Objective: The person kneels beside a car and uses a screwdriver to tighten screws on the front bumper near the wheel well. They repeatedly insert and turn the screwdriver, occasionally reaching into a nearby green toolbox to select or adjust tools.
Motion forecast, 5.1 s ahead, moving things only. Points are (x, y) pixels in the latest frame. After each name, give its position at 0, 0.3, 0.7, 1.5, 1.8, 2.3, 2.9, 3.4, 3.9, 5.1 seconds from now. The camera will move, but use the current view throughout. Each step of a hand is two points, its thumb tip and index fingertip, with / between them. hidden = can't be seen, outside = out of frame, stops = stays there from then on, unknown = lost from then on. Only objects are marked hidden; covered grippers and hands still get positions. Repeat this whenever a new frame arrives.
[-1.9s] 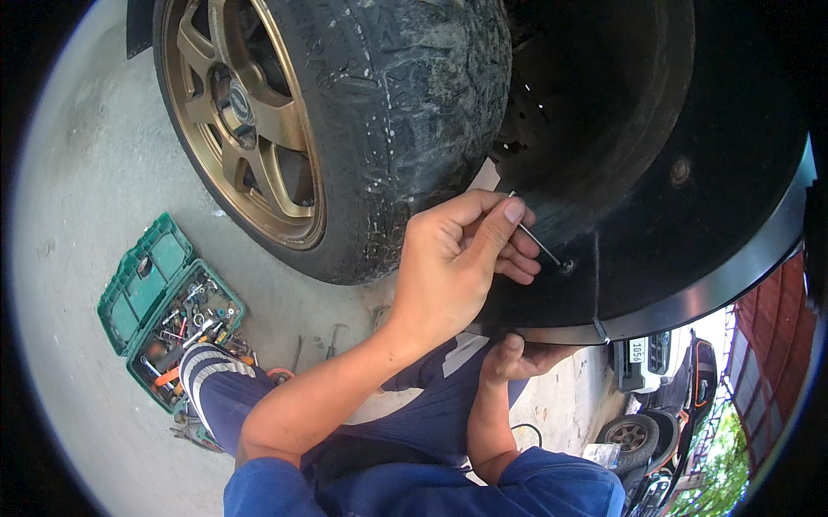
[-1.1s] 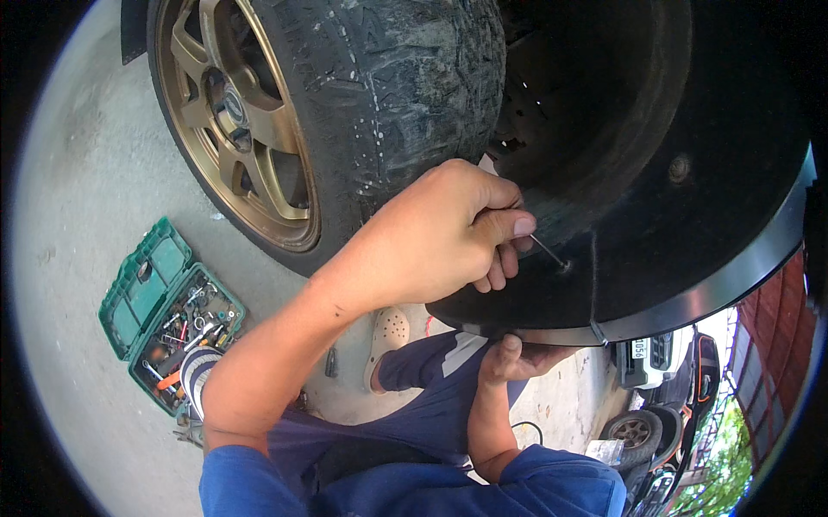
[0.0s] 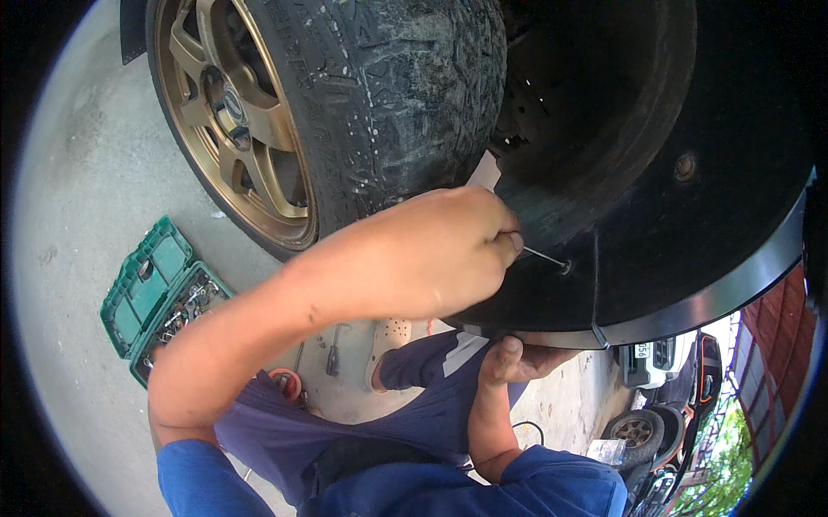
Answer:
thin metal hex key: (541, 256) (543, 258) (556, 263) (562, 265) (564, 267) hidden hidden (552, 258) (552, 255) (526, 236)
left hand: (515, 248)/(513, 237) (519, 260)/(527, 275) (490, 255)/(517, 247) (544, 263)/(524, 279) (548, 265)/(532, 283) (550, 266)/(530, 283) (539, 272)/(543, 251) (536, 228)/(546, 209) (517, 201)/(480, 184) (511, 210)/(485, 229)
right hand: (508, 337)/(587, 318) (510, 338)/(587, 320) (509, 343)/(583, 327) (509, 341)/(586, 326) (507, 343)/(584, 329) (507, 343)/(581, 327) (507, 350)/(574, 330) (495, 314)/(478, 257) (534, 250)/(520, 230) (539, 247)/(528, 232)

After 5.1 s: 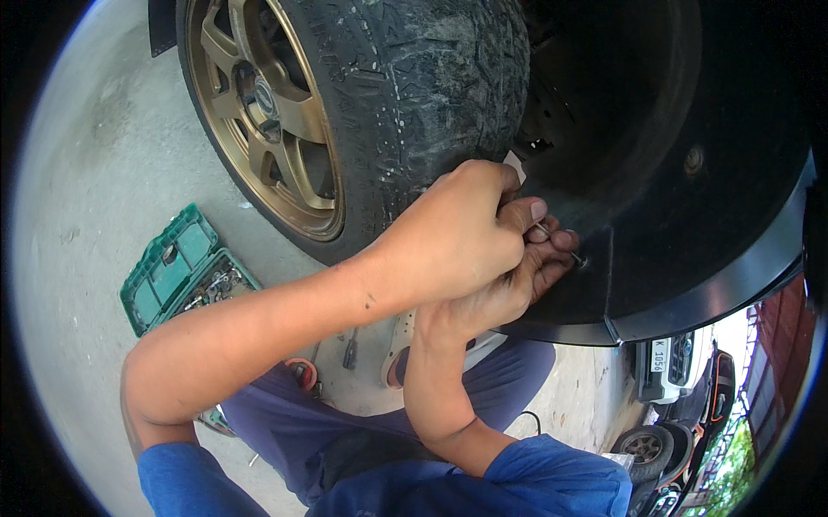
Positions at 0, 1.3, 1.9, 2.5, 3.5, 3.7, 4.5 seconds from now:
thin metal hex key: (545, 231) (543, 230) (542, 228) (439, 274) hidden hidden hidden
left hand: (531, 205)/(505, 224) (501, 220)/(515, 208) (502, 225)/(513, 206) (427, 280)/(424, 273) (438, 288)/(433, 279) (432, 285)/(428, 279) (435, 281)/(433, 275)
right hand: (557, 243)/(547, 228) (554, 240)/(553, 230) (554, 239)/(556, 232) (453, 277)/(443, 265) (441, 271)/(436, 256) (433, 269)/(427, 254) (443, 269)/(436, 251)

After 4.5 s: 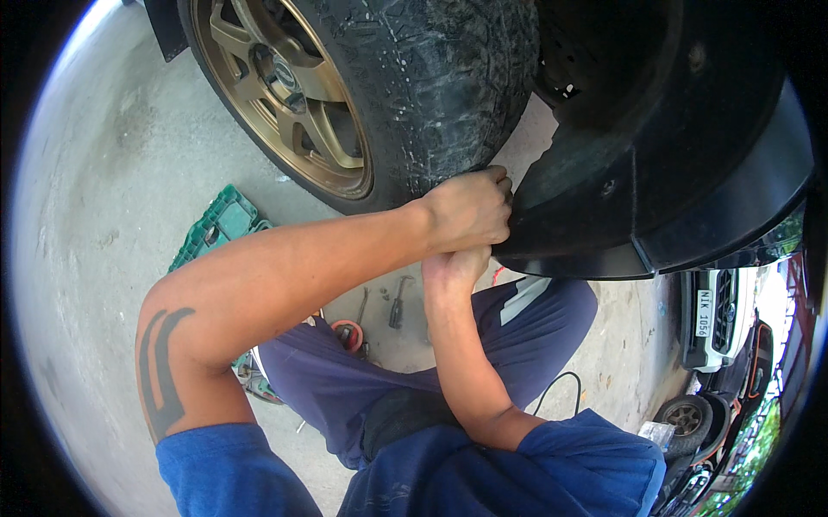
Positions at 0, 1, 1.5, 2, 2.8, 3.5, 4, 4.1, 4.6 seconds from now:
thin metal hex key: hidden (472, 239) (480, 227) (483, 226) (482, 226) (481, 226) (486, 224) hidden hidden
left hand: (470, 229)/(469, 223) (475, 237)/(476, 233) (500, 217)/(494, 224) (501, 218)/(498, 228) (496, 223)/(501, 221) (497, 214)/(495, 230) (498, 220)/(500, 233) (499, 219)/(501, 235) (503, 218)/(492, 241)
right hand: (480, 217)/(471, 200) (483, 260)/(476, 251) (489, 256)/(472, 246) (506, 268)/(481, 259) (567, 276)/(539, 250) stops

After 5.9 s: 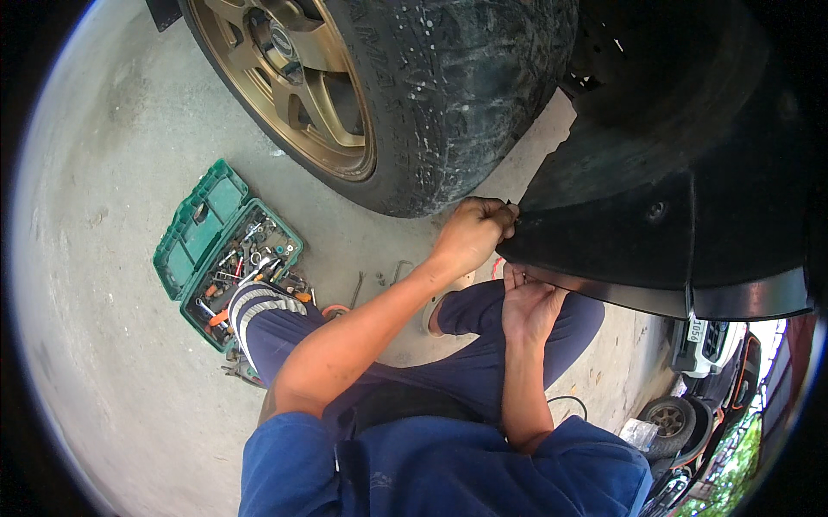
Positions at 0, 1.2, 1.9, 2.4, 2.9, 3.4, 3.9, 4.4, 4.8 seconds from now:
right hand: (573, 276)/(547, 248) (551, 272)/(546, 252) stops

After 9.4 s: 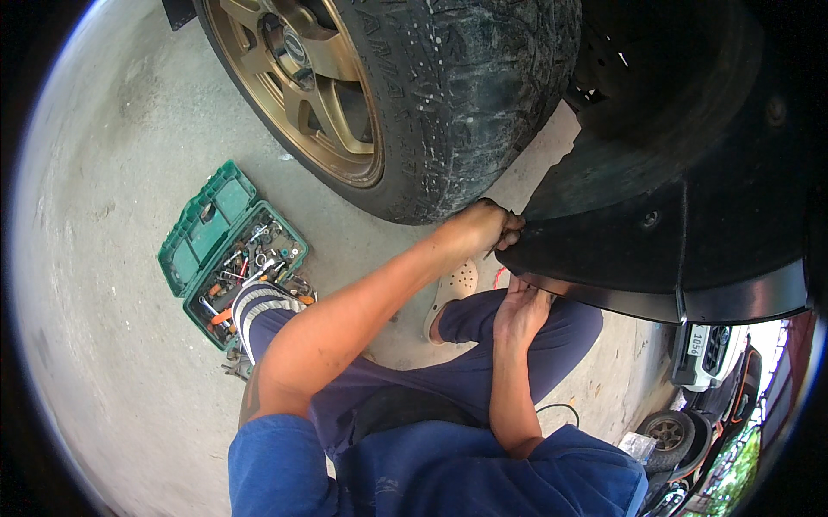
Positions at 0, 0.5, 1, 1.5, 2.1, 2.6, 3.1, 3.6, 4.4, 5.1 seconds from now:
left hand: (518, 218)/(508, 244) (516, 228)/(507, 227) (521, 212)/(501, 243) (520, 216)/(522, 236) (518, 231)/(513, 229) (520, 212)/(501, 244) (517, 215)/(505, 241) (517, 215)/(520, 232) (528, 227)/(514, 233) (513, 223)/(506, 249)

